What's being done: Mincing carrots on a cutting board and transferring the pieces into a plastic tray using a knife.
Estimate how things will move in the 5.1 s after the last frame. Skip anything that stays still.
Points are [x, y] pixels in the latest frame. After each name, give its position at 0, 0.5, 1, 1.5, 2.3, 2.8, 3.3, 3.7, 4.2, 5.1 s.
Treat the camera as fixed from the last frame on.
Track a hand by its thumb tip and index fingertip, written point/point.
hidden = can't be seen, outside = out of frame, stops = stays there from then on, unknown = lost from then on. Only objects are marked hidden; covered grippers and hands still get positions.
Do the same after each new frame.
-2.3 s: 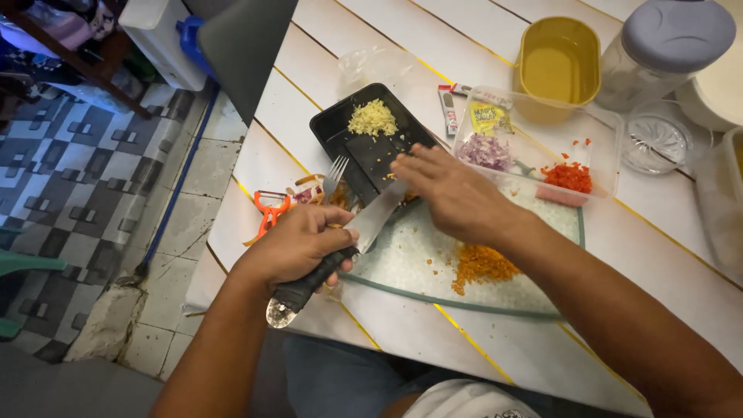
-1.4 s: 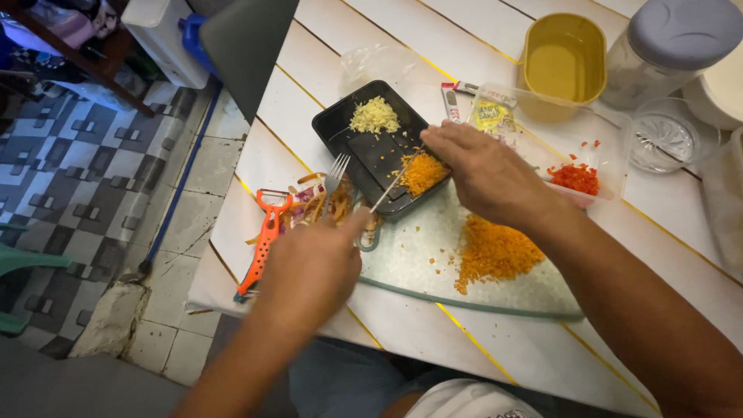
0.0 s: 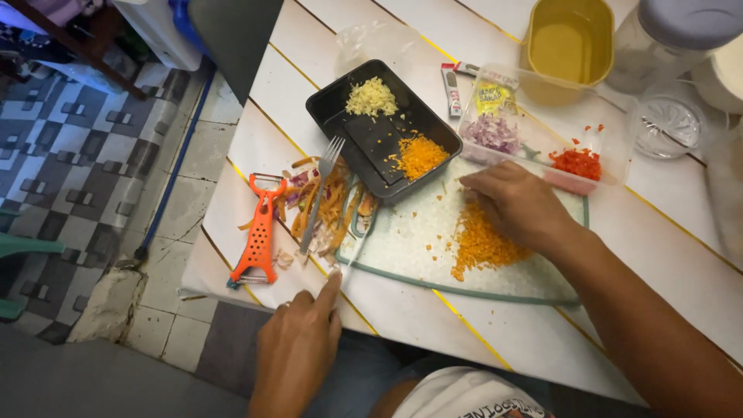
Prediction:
black-handled kitchen knife: [342, 279] [383, 297] [336, 303] [335, 291] [345, 293] [348, 298] [371, 299] [379, 301] [362, 302] [358, 304]
left hand: [334, 316]/[339, 273] [376, 332]/[381, 291] [336, 344]/[330, 300] [333, 330]/[329, 288] [345, 332]/[342, 291] [347, 333]/[343, 290] [371, 332]/[366, 290] [378, 336]/[373, 292] [361, 337]/[353, 295] [356, 341]/[349, 298]
right hand: [478, 196]/[463, 182] [466, 221]/[444, 210] [417, 215]/[394, 209] [430, 200]/[413, 184] [425, 213]/[413, 187] [402, 222]/[401, 220] [430, 229]/[421, 208] [432, 215]/[419, 203] [424, 209]/[414, 210] [438, 202]/[434, 203]

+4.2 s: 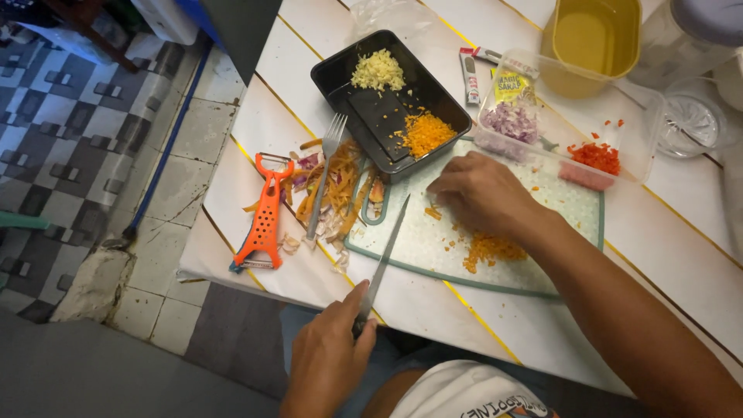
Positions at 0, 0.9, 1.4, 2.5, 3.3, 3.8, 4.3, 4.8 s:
black-handled kitchen knife: [373, 288] [369, 290] [372, 282] [377, 291] [409, 285] [397, 284] [410, 289] [419, 275]
left hand: [371, 324]/[364, 281] [367, 327]/[360, 284] [365, 321]/[362, 277] [371, 328]/[364, 286] [408, 320]/[400, 284] [397, 317]/[387, 285] [408, 323]/[401, 287] [415, 322]/[412, 266]
right hand: [441, 194]/[431, 196] [455, 188]/[451, 189] [438, 213]/[445, 214] [454, 224]/[460, 211] [471, 187]/[462, 184] [456, 228]/[450, 209] [446, 218]/[451, 220] [450, 216]/[452, 221]

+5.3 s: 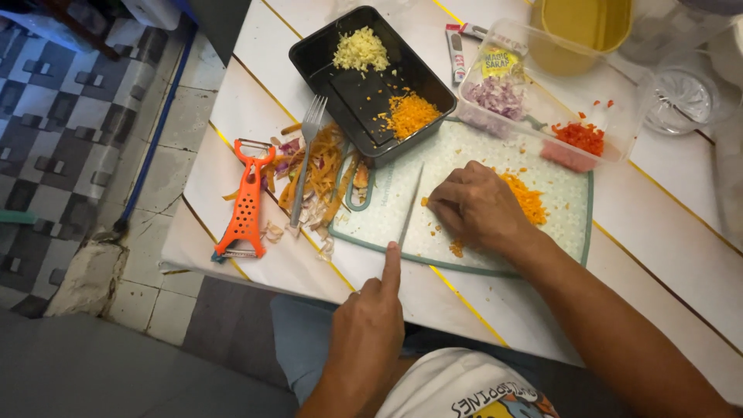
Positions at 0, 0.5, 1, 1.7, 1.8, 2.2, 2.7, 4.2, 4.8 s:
black-handled kitchen knife: [398, 255] [407, 254] [408, 256] [409, 256] [413, 258] [416, 260] [416, 260] [423, 218] [418, 250]
pile of minced carrot: [521, 202] [521, 202] [521, 202] [521, 202] [521, 202] [521, 202] [521, 202] [489, 210] [487, 209]
left hand: [385, 300]/[392, 247] [394, 309]/[405, 249] [400, 305]/[403, 250] [402, 304]/[404, 251] [406, 305]/[408, 251] [405, 303]/[412, 252] [408, 303]/[411, 252] [407, 246]/[422, 204] [407, 272]/[417, 225]
right hand: [432, 200]/[433, 207] [431, 200]/[436, 208] [433, 201]/[437, 203] [441, 203]/[439, 205] [439, 206]/[437, 205] [442, 202]/[444, 203] [439, 205]/[444, 203] [522, 198]/[515, 174] [505, 211]/[494, 183]

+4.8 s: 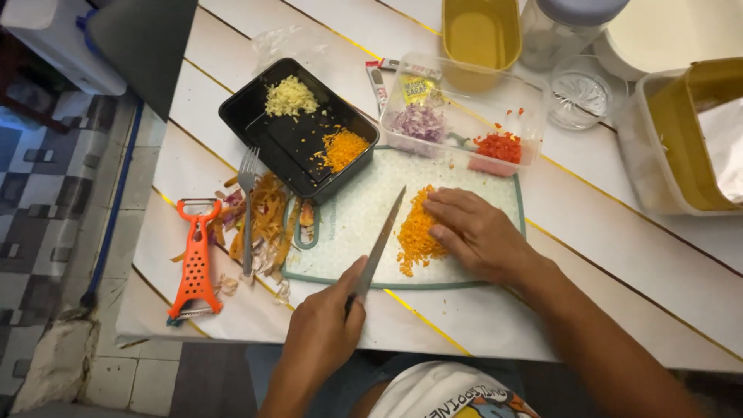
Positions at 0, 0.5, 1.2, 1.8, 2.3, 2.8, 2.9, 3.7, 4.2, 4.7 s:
black-handled kitchen knife: [365, 280] [361, 278] [360, 278] [362, 277] [354, 287] [352, 303] [350, 305] [358, 318] [360, 315] [347, 310]
left hand: [357, 303]/[361, 256] [354, 302]/[357, 256] [353, 302]/[356, 258] [356, 303]/[355, 258] [345, 317]/[348, 272] [342, 340]/[344, 293] [341, 339]/[342, 292] [348, 362]/[350, 311] [351, 363]/[353, 309] [341, 351]/[337, 302]
right hand: [436, 230]/[423, 204] [463, 187]/[454, 170] [498, 206]/[484, 188] [466, 195]/[461, 194] [480, 210]/[482, 210] [452, 268]/[455, 268] [437, 264]/[443, 266] [386, 254]/[402, 265] [391, 256]/[401, 261] [426, 268]/[437, 226]

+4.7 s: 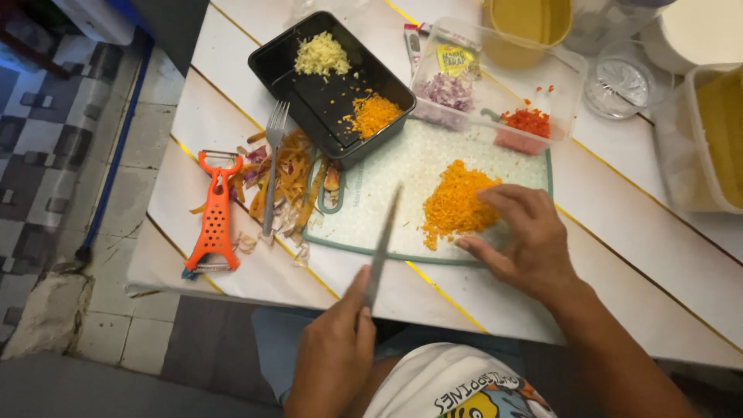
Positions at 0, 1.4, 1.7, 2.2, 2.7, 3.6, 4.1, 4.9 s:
black-handled kitchen knife: [375, 275] [397, 260] [400, 262] [400, 257] [418, 252] [424, 250] [423, 250] [417, 252]
black plastic tray: [332, 87] [334, 91] [349, 111] [357, 113] stops
left hand: [366, 315]/[365, 266] [388, 290]/[390, 248] [393, 292]/[394, 250] [390, 285]/[390, 245] [408, 277]/[410, 239] [416, 273]/[417, 235] stops
right hand: [460, 239]/[479, 196] [384, 144]/[374, 138] [403, 166]/[394, 160] [454, 172]/[449, 143] [464, 239]/[477, 167] [473, 175]/[463, 165] [448, 186]/[442, 183] [505, 187]/[494, 176]

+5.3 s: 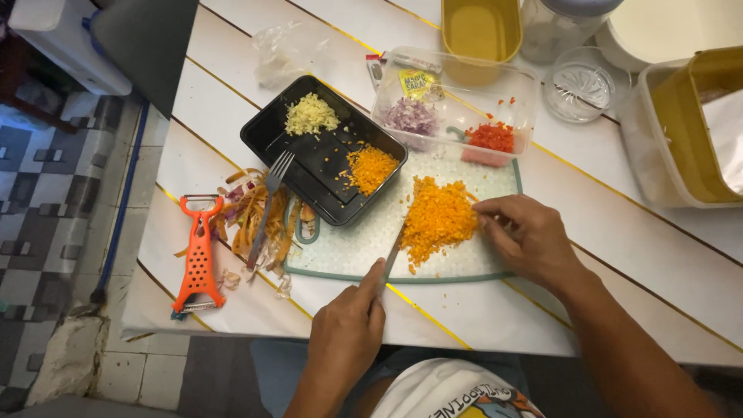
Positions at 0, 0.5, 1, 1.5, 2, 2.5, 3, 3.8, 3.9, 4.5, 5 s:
black-handled kitchen knife: [384, 274] [385, 280] [384, 278] [384, 280] [395, 279] [396, 286] [364, 293] [295, 251] [291, 251] [275, 256] [284, 229]
pile of minced carrot: [439, 216] [439, 216] [439, 216] [439, 216] [426, 215] [427, 220] [410, 236] stops
left hand: [376, 303]/[380, 260] [377, 303]/[380, 265] [375, 300]/[376, 264] [377, 300]/[378, 264] [387, 299]/[389, 262] [385, 309]/[390, 268] [356, 307]/[364, 258] [301, 239]/[316, 222] [297, 232]/[309, 220] [274, 252]/[288, 226] [264, 256]/[271, 249]
right hand: [486, 221]/[478, 210] [498, 231]/[494, 220] [477, 202]/[474, 199] [479, 235]/[475, 192] [436, 237]/[425, 215] [437, 233]/[427, 216] [415, 211]/[407, 198] [368, 214]/[330, 203] [360, 217]/[323, 201] [373, 202]/[335, 186] [377, 170]/[335, 157]

